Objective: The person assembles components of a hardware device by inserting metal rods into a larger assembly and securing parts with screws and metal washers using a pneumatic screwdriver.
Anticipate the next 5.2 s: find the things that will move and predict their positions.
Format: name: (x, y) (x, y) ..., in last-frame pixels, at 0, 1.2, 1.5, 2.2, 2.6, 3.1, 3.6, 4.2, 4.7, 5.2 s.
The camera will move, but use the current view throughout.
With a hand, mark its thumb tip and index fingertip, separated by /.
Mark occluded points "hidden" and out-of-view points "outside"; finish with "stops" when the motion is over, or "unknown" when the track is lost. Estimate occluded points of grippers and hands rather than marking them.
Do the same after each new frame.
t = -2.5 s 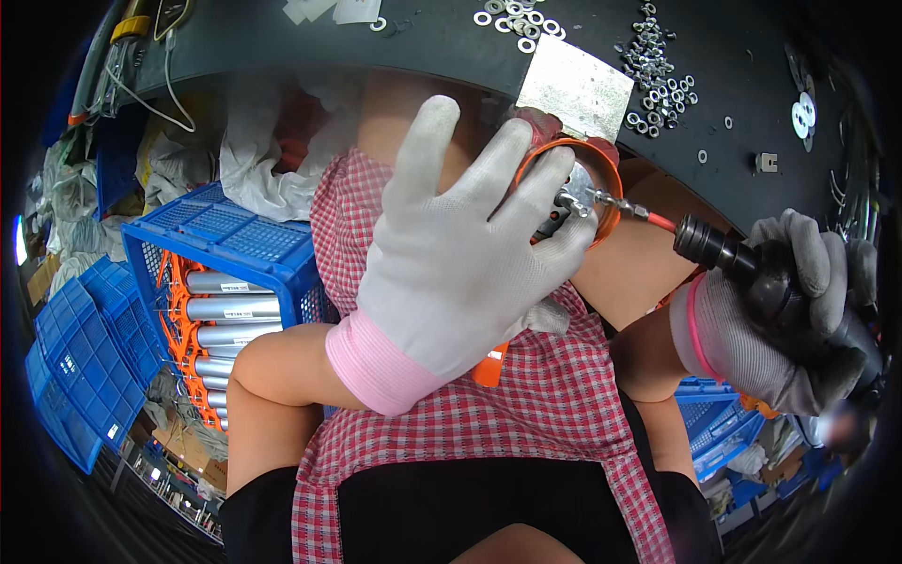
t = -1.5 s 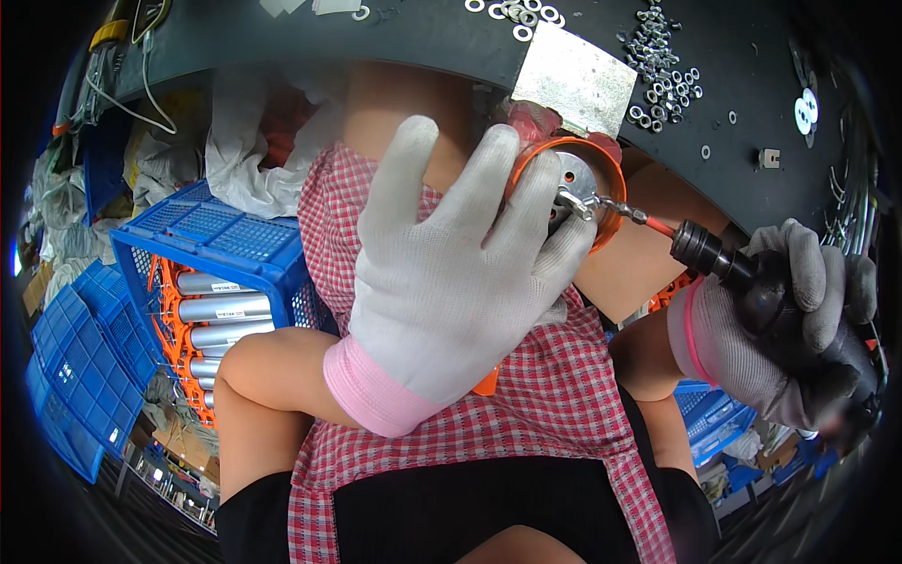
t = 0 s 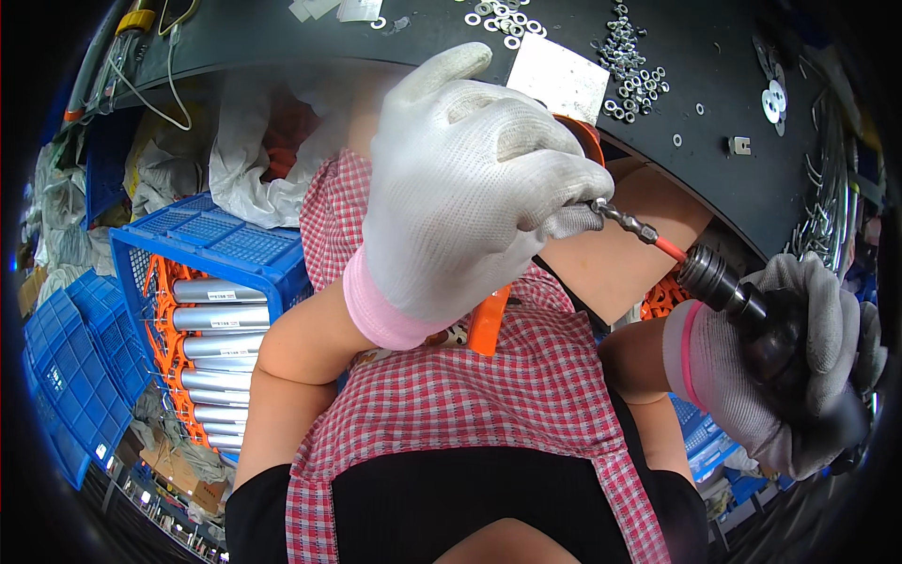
black pneumatic screwdriver: (772, 343) (764, 248) (754, 233) (738, 227) (748, 198) (767, 108) (778, 156) (769, 156) (813, 292) (829, 304)
orange caulking gun handle with rod: (571, 162) (547, 182) (549, 187) (560, 189) (573, 177) (568, 164) (565, 163) (562, 162) (539, 175) (539, 175)
small metal screw: (599, 206) (589, 169) (577, 169) (576, 165) hidden hidden hidden hidden hidden hidden
left hand: (566, 214)/(588, 184) (502, 292)/(554, 206) (513, 282)/(552, 199) (521, 238)/(564, 194) (542, 255)/(568, 188) (549, 234)/(558, 169) (545, 231)/(554, 172) (542, 239)/(546, 173) (601, 18)/(605, 6) (598, 74)/(647, 78)
right hand: (821, 452)/(864, 377) (833, 375)/(858, 272) (843, 340)/(859, 253) (832, 310)/(861, 227) (854, 289)/(841, 91) unknown

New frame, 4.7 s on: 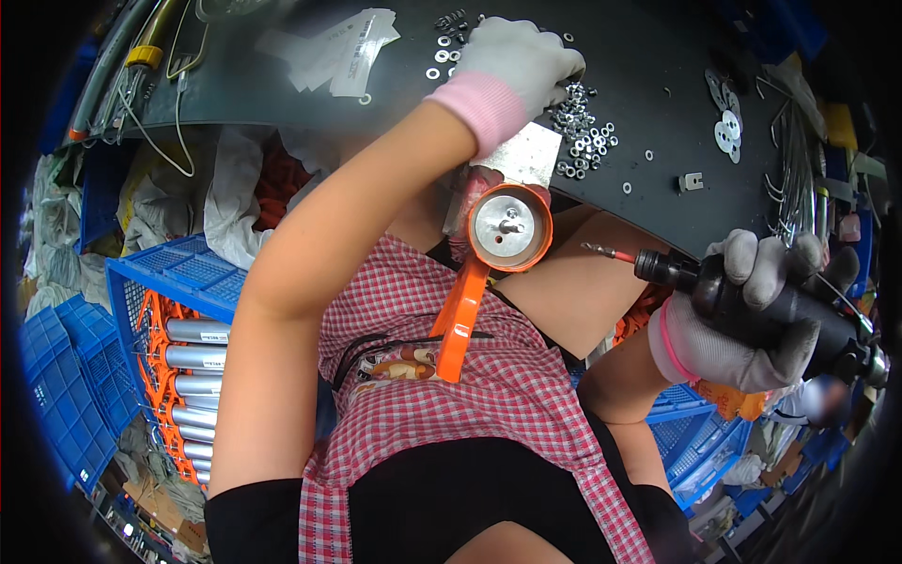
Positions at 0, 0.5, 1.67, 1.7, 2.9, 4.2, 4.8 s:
black pneumatic screwdriver: (754, 310) (773, 318) (715, 276) (706, 267) (769, 267) (702, 138) (760, 200)
orange caulking gun handle with rod: (507, 230) (507, 230) (529, 206) (527, 205) (489, 311) (524, 217) (524, 217)
small metal screw: hidden (578, 181) (512, 238) (509, 238) hidden hidden hidden
left hand: (562, 80)/(566, 67) (536, 156)/(582, 150) (535, 253)/(526, 132) (537, 250)/(523, 129) (555, 205)/(541, 191) (285, 214)/(295, 197) (487, 204)/(472, 154)
right hand: (808, 360)/(839, 256) (825, 400)/(816, 356) (707, 230)/(719, 135) (689, 198)/(711, 112) (824, 261)/(807, 170) (693, 160)/(711, 129) (751, 184)/(755, 159)

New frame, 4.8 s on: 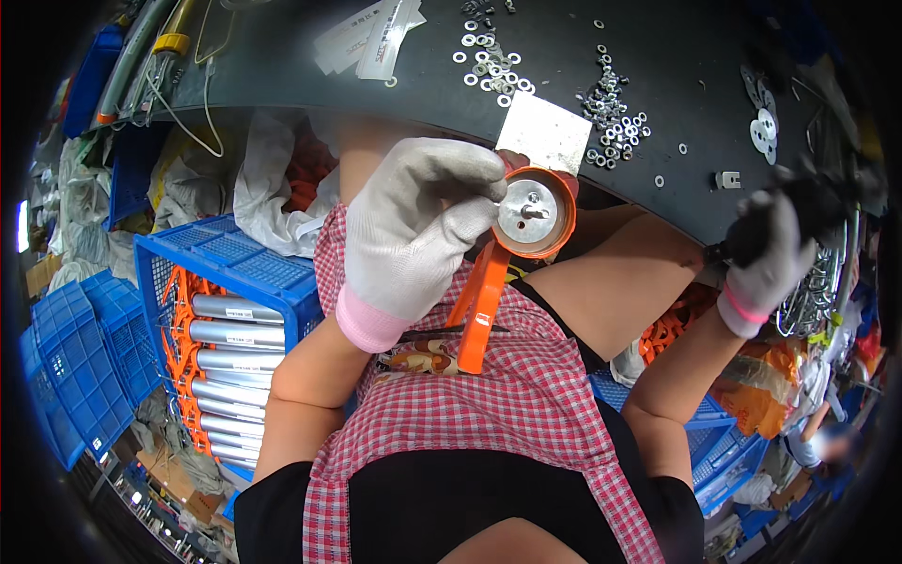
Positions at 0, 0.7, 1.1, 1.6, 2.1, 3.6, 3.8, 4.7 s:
black pneumatic screwdriver: (789, 214) (788, 312) (776, 317) (735, 300) (736, 270) (707, 129) stops
orange caulking gun handle with rod: (531, 216) (531, 216) (531, 216) (539, 209) (545, 200) (548, 230) stops
yellow plunger disc: hidden hidden hidden hidden hidden outside outside (606, 226)
small metal screw: hidden (572, 221) (570, 228) (535, 233) (514, 234) hidden hidden hidden
left hand: (492, 208)/(476, 155) (538, 206)/(547, 128) (549, 217)/(511, 166) (555, 249)/(542, 116) (573, 240)/(553, 109) (475, 123)/(469, 117) (475, 161)/(479, 143) (547, 257)/(566, 197)

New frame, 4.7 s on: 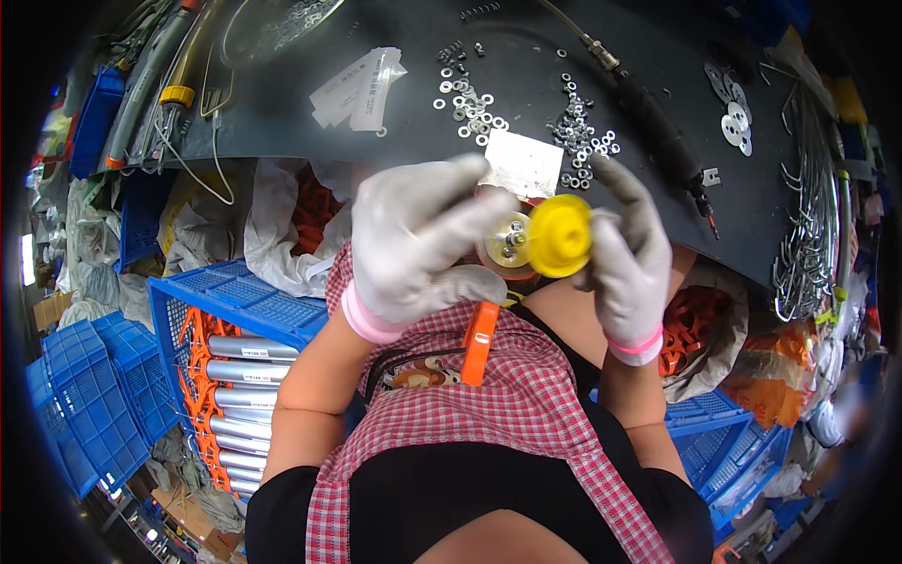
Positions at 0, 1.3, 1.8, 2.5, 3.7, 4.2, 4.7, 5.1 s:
orange caulking gun handle with rod: (505, 247) (498, 250) (509, 252) (524, 274) (786, 399) hidden (636, 275) (541, 223)
yellow plunger disc: (558, 235) (513, 231) (522, 225) (526, 220) hidden hidden hidden (844, 219)
left hand: (506, 270)/(510, 214) (537, 266)/(514, 168) (541, 268)/(494, 129) (560, 246)/(477, 128) (349, 218)/(341, 208) (572, 376)/(532, 396) (542, 324)/(525, 327) (494, 260)/(465, 293)
right hand: (596, 217)/(592, 169) (549, 262)/(559, 258) (585, 239)/(570, 158) (511, 249)/(527, 189) (797, 366)/(789, 347) (840, 322)/(866, 329) (631, 390)/(671, 365) (620, 432)/(625, 435)

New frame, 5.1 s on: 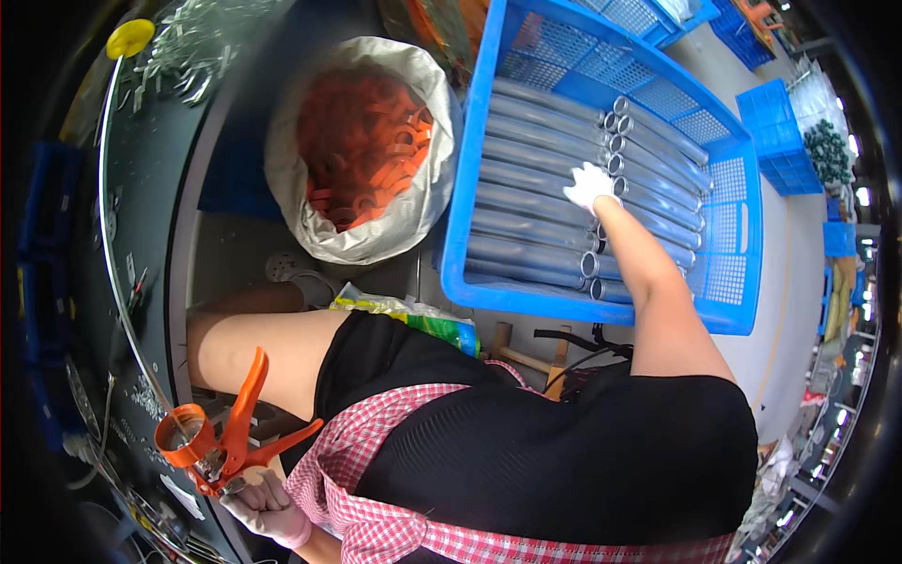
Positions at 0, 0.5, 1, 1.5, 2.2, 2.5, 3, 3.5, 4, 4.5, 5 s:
orange caulking gun handle with rod: (204, 444) (196, 394) (249, 415) (251, 461) (262, 486) (246, 485) (218, 424) (194, 411) (202, 462) (250, 520) (262, 534)
yellow plunger disc: (130, 38) outside (295, 29) outside (471, 181) (402, 134) hidden hidden hidden hidden hidden
silver metal tube: (651, 219) (670, 241) (643, 83) outside (522, 13) (502, 1) (140, 270) (175, 291) (166, 308) (196, 345) (185, 387)
orange ring end cap: hidden hidden hidden hidden hidden hidden hidden hidden hidden (318, 164) (191, 144)
left hand: (221, 491)/(251, 503) (196, 449)/(224, 473) (241, 466)/(264, 486) (259, 522)/(275, 506) (238, 532)/(247, 524) (224, 530)/(241, 525) (214, 477)/(246, 469) (223, 397)/(127, 397) (210, 437)/(153, 420) (250, 506)/(205, 493) (263, 522)/(216, 506)
right hand: (566, 190)/(576, 177) (647, 253)/(645, 237) (786, 105)/(769, 88) outside outside outside (131, 382)/(110, 297) (182, 380)/(178, 324) (293, 175)/(299, 158) (308, 138)/(311, 153) (180, 150)/(164, 161)

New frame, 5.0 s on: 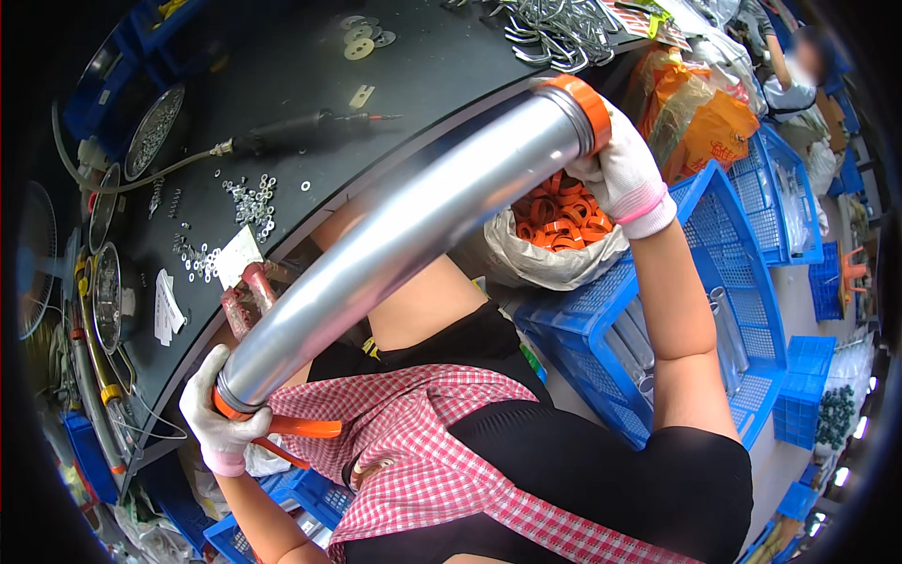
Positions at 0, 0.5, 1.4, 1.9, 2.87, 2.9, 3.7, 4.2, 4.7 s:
orange caulking gun handle with rod: (247, 415) (234, 444) (226, 480) (236, 464) (235, 449) (234, 449) (227, 448) (217, 442) (310, 420)
silver metal tube: (402, 233) (390, 260) (394, 369) (354, 324) (308, 352) (310, 348) (281, 336) (254, 341) (381, 322)
orange ring end cap: (584, 110) (517, 96) (614, 281) (522, 203) (519, 193) (527, 187) (457, 161) (421, 138) hidden
left hand: (260, 404)/(219, 351) (242, 435)/(200, 379) (232, 475)/(230, 411) (242, 451)/(239, 400) (248, 446)/(232, 381) (248, 445)/(230, 380) (233, 440)/(218, 391) (229, 431)/(186, 406) (195, 341)/(157, 318)
right hand: (578, 105)/(543, 88) (623, 80)/(508, 111) (598, 315)/(602, 331) (528, 280)/(490, 151) (536, 212)/(480, 150) (533, 181)/(478, 158) (426, 144)/(437, 128) (410, 176)/(394, 105) (460, 236)/(421, 206)

